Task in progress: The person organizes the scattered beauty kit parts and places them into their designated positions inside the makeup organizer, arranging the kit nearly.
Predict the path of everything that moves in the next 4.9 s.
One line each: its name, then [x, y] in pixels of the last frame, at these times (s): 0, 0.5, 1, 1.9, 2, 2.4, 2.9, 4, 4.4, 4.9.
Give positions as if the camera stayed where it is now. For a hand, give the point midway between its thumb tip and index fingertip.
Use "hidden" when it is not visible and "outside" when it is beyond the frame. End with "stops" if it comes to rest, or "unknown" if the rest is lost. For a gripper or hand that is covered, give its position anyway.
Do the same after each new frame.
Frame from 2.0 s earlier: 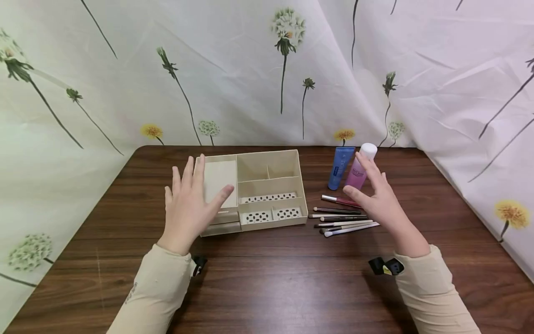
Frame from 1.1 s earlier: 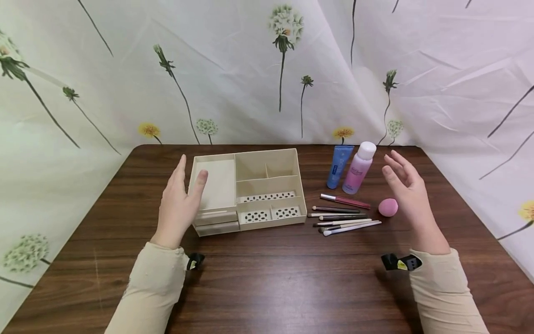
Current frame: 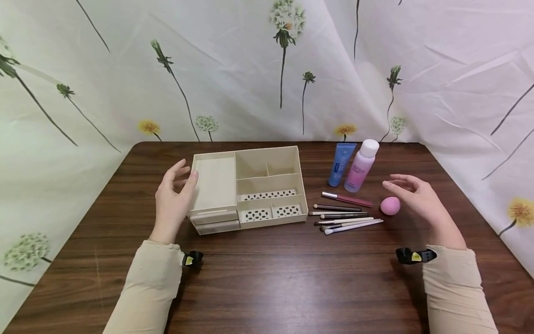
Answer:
pink makeup sponge: [390, 206] [390, 206] [390, 205] [390, 200] [390, 198] [388, 190] [383, 184] [364, 181] [346, 184] [336, 185]
right hand: [376, 180] [377, 192] [378, 203] [377, 198] [377, 195] [376, 189] [370, 183] [350, 182] [333, 185] [324, 186]

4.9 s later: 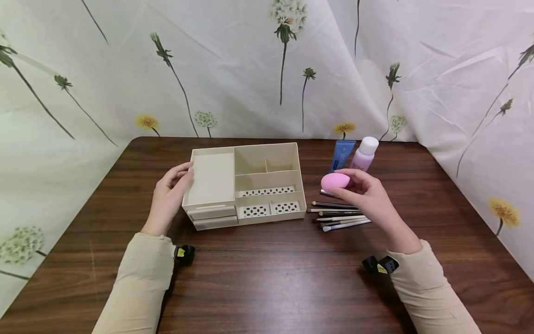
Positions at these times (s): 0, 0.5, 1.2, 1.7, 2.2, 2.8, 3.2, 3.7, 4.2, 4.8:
pink makeup sponge: [335, 182] [317, 179] [293, 184] [276, 191] [263, 197] [259, 203] [250, 207] stops
right hand: [323, 183] [305, 180] [281, 184] [266, 191] [252, 198] [247, 203] [247, 205] [249, 204] [255, 201] [278, 195]

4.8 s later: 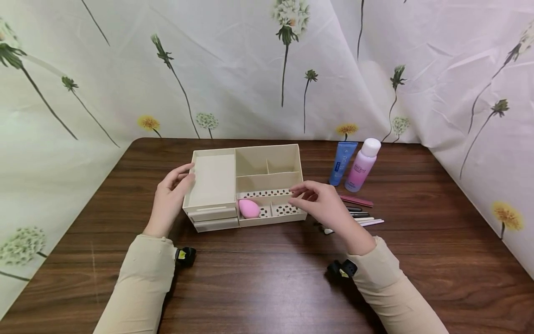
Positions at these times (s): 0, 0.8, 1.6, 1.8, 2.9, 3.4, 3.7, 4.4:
red-handled makeup brush: [352, 199] [352, 199] [352, 199] [340, 196] [346, 201] [347, 201] [349, 198] [343, 190]
right hand: [279, 197] [315, 185] [331, 192] [333, 193] [339, 203] [339, 204] [339, 200] [333, 192]

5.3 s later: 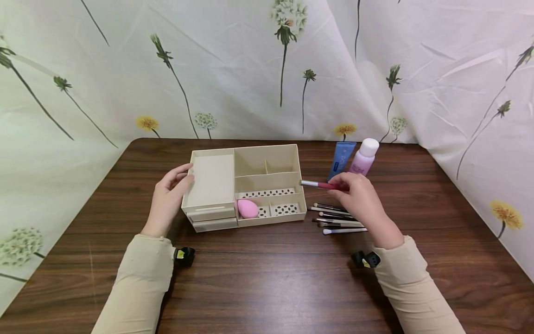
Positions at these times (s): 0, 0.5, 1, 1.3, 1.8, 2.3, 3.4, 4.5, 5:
red-handled makeup brush: [326, 186] [315, 182] [297, 182] [287, 182] [275, 182] [268, 181] [265, 184] [266, 193] [266, 193]
right hand: [318, 189] [307, 184] [289, 184] [281, 185] [269, 185] [262, 184] [259, 186] [262, 185] [272, 183]

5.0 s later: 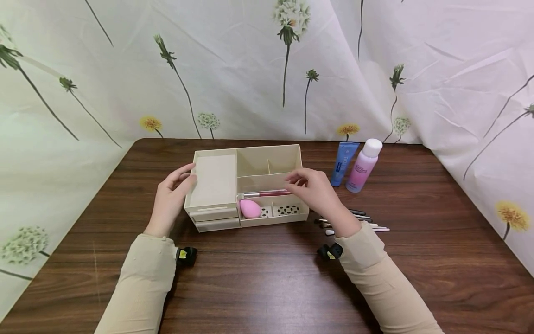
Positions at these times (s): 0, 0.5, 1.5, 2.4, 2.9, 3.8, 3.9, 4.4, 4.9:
blue cosmetic tube: [343, 164] [343, 164] [343, 164] [340, 167] [337, 169] [333, 165] [333, 163] [331, 152] [316, 150]
right hand: [274, 183] [297, 164] [333, 145] [331, 155] [325, 160] [323, 156] [323, 154] [325, 147] [311, 144]

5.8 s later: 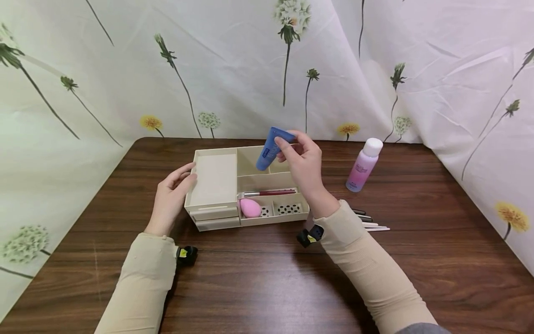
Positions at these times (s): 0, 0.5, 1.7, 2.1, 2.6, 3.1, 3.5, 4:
blue cosmetic tube: [272, 148] [264, 149] [256, 156] stops
right hand: [267, 138] [257, 135] [246, 145] [245, 148] [246, 148] [250, 147] [257, 148] [270, 150]

